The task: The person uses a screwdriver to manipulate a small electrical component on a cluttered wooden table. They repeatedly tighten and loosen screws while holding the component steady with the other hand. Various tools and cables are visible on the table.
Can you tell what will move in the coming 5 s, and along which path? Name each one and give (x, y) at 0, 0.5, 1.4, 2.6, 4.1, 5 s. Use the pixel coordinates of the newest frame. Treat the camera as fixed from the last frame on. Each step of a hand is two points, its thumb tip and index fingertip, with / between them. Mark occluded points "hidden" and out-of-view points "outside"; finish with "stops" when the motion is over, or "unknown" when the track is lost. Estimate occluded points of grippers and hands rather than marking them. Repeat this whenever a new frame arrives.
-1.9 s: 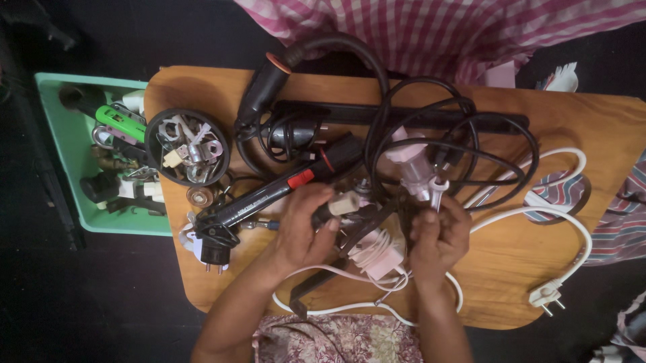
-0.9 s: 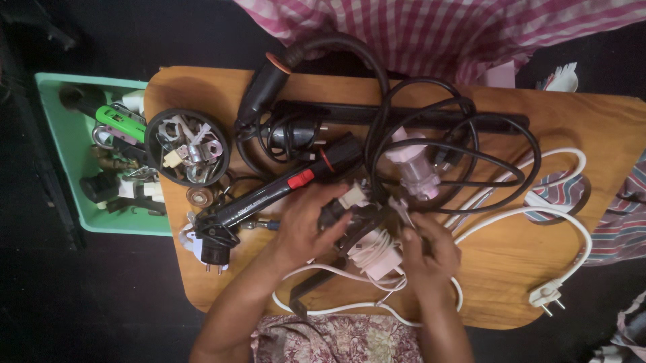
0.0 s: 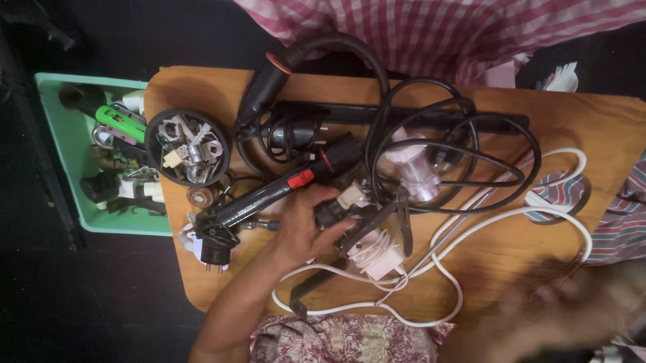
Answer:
black and cream cylindrical fitting: (339, 205) (342, 200) (336, 197) (365, 221) (353, 222) (336, 220)
small silver wrench: (410, 223) (412, 225) (385, 216) (391, 239) (379, 233) (389, 247)
left hand: (350, 224)/(329, 192) (347, 218)/(333, 186) (346, 213)/(329, 183) (364, 224)/(370, 218) (366, 245)/(351, 215) (309, 221)/(323, 205)
right hand: (560, 261)/(573, 255) (414, 234)/(424, 221) (395, 230)/(402, 220) (389, 275)/(401, 246) (385, 253)/(392, 239) (387, 257)/(403, 239)

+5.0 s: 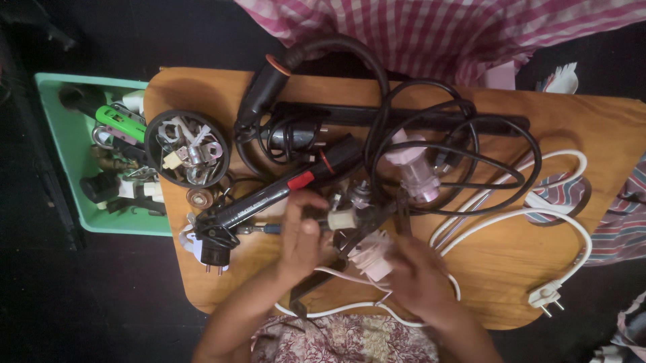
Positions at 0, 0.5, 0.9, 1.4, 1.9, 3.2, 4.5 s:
black and cream cylindrical fitting: (335, 221) (361, 260) (368, 266) (364, 259) (374, 247) (349, 210) (354, 207)
small silver wrench: (388, 247) (394, 255) (396, 265) (382, 289) (400, 244) (378, 229) (376, 225)
left hand: (308, 222)/(321, 206) (366, 275)/(358, 253) (374, 285)/(365, 257) (359, 265)/(360, 245) (377, 263)/(372, 238) (350, 217)/(348, 191) (350, 219)/(353, 206)
right hand: (385, 258)/(402, 240) (377, 264)/(380, 248) (370, 270)/(374, 255) (364, 276)/(380, 254) (379, 251)/(386, 237) (392, 242)/(393, 228) (382, 242)/(389, 230)

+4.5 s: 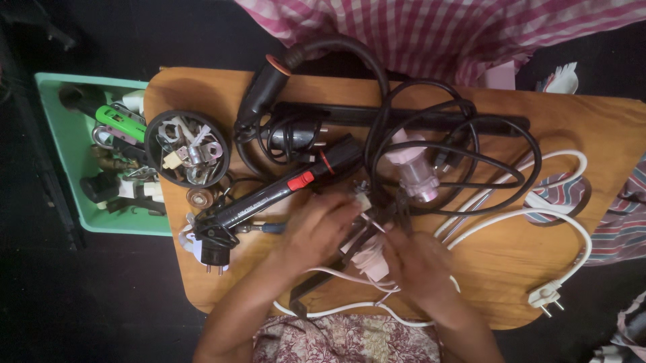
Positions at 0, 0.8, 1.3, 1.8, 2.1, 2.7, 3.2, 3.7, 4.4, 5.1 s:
black and cream cylindrical fitting: (354, 207) (350, 208) (346, 213) (345, 209) (336, 206) (343, 208) stops
small silver wrench: (376, 225) (373, 224) (466, 245) (349, 315) (489, 281) (411, 205) (412, 204) (424, 210) (419, 247) (410, 234)
left hand: (350, 219)/(353, 207) (356, 218)/(347, 203) (356, 221)/(343, 200) (356, 214)/(343, 195) (346, 212)/(326, 191) (351, 214)/(343, 195) (350, 214)/(340, 193) (350, 215)/(341, 193) (351, 214)/(342, 194) (351, 215)/(349, 198)
right hand: (382, 243)/(389, 230) (381, 238)/(385, 229) (437, 244)/(446, 225) (366, 314)/(375, 308) (453, 305)/(451, 289) (408, 211)/(415, 201) (408, 207)/(419, 201) (414, 223)/(419, 215) (425, 253)/(425, 248) (414, 243)/(419, 236)

